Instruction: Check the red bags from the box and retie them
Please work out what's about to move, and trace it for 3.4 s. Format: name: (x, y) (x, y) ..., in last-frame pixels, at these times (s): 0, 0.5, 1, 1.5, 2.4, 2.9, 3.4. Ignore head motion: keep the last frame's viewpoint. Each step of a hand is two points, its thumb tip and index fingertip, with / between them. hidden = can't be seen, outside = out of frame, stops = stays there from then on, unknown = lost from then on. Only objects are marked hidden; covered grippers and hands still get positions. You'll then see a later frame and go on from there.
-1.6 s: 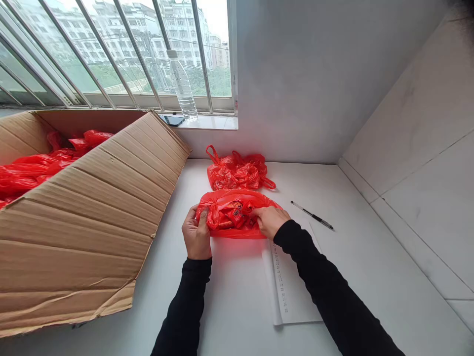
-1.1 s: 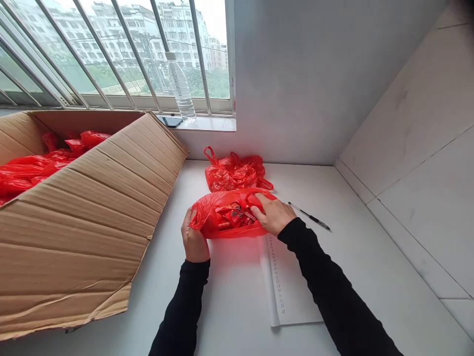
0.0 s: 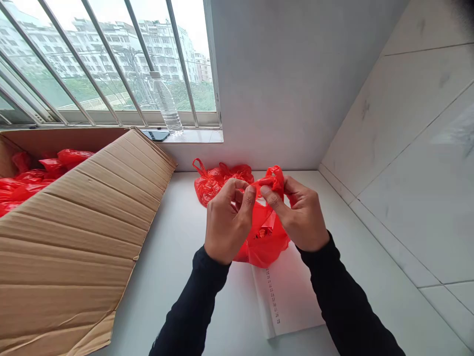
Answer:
red plastic bag: (261, 232) (252, 232) (260, 239) (257, 247) (244, 240) (232, 220) (215, 244)
left hand: (259, 190)/(253, 192) (229, 178)/(237, 197) (279, 214)/(258, 239) (270, 209)/(263, 234) (239, 207)/(259, 201) (192, 182)/(197, 191) (177, 183)/(174, 194)
right hand: (264, 191)/(260, 187) (321, 173)/(299, 189) (279, 201)/(261, 199) (270, 194)/(263, 180) (249, 202)/(246, 205) (258, 198)/(265, 214) (231, 210)/(244, 226)

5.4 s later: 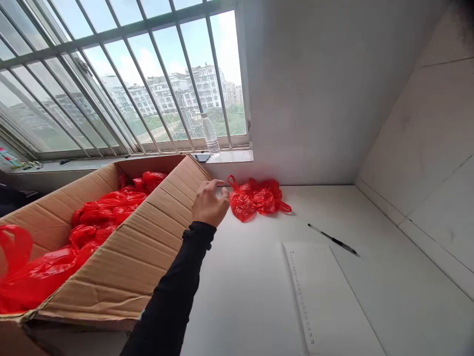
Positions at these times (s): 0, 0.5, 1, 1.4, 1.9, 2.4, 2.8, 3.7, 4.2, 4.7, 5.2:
red plastic bag: (243, 203) (245, 218) (252, 256) (256, 299) (252, 294) (255, 291) (256, 302) (269, 306) (268, 313) (277, 319) (262, 315)
left hand: (224, 193)/(225, 187) (237, 232)/(237, 240) (233, 259)/(237, 254) (240, 288)/(240, 268) (220, 272)/(220, 265) (212, 264)/(210, 263) (210, 288)/(202, 275) (202, 250)/(207, 259) (247, 257)/(253, 267) (247, 259)/(258, 262) (241, 269)/(242, 258)

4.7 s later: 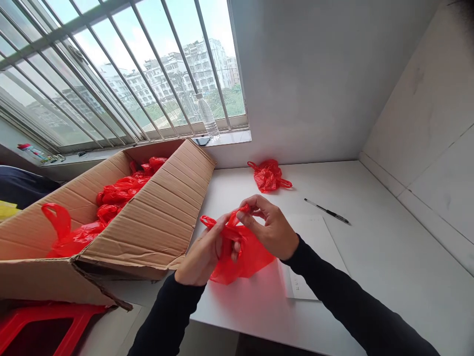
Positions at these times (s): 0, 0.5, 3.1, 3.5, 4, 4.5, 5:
red plastic bag: (243, 255) (239, 258) (82, 232) stops
red plastic bag: (268, 176) (268, 176) (263, 172) (248, 212) (243, 235) (240, 234) (236, 230)
left hand: (231, 220)/(243, 225) (229, 230)/(230, 223) (215, 259)/(229, 244) (234, 231)/(230, 216) (228, 236)/(234, 233) (216, 228)/(216, 230) (209, 220)/(207, 218)
right hand: (239, 217)/(240, 217) (240, 214)/(231, 216) (263, 190)/(260, 186) (240, 218)/(233, 210) (247, 231)/(243, 219) (264, 215)/(261, 215) (264, 205)/(263, 203)

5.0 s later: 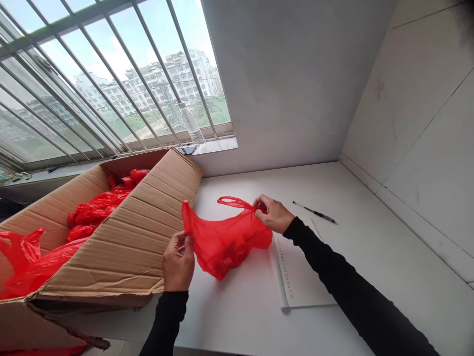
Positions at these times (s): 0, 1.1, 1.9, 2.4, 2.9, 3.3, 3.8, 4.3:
red plastic bag: (227, 242) (226, 254) (232, 256) (231, 260) (237, 273) (236, 268) (234, 275) (241, 267)
left hand: (197, 234)/(195, 232) (205, 261)/(194, 245) (211, 271)/(202, 250) (187, 230)/(197, 240) (249, 236)/(248, 247) (232, 228)/(239, 253) (235, 255)/(224, 244) (213, 249)/(231, 245)
right hand: (253, 214)/(252, 211) (251, 234)/(248, 230) (249, 220)/(249, 221) (250, 209)/(258, 222) (236, 239)/(223, 231) (244, 217)/(243, 223) (231, 229)/(227, 229) (231, 236)/(229, 240)

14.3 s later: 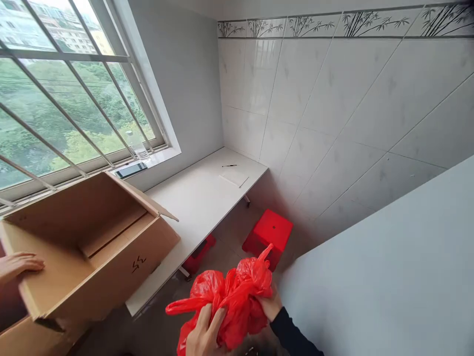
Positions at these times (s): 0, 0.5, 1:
bunch of tied red plastic bags: (230, 302) (210, 196) (186, 174)
left hand: (222, 330)/(227, 308) (202, 205)/(206, 196) (184, 181)/(182, 174)
right hand: (250, 288)/(251, 275) (218, 189)/(220, 188) (192, 170)/(193, 167)

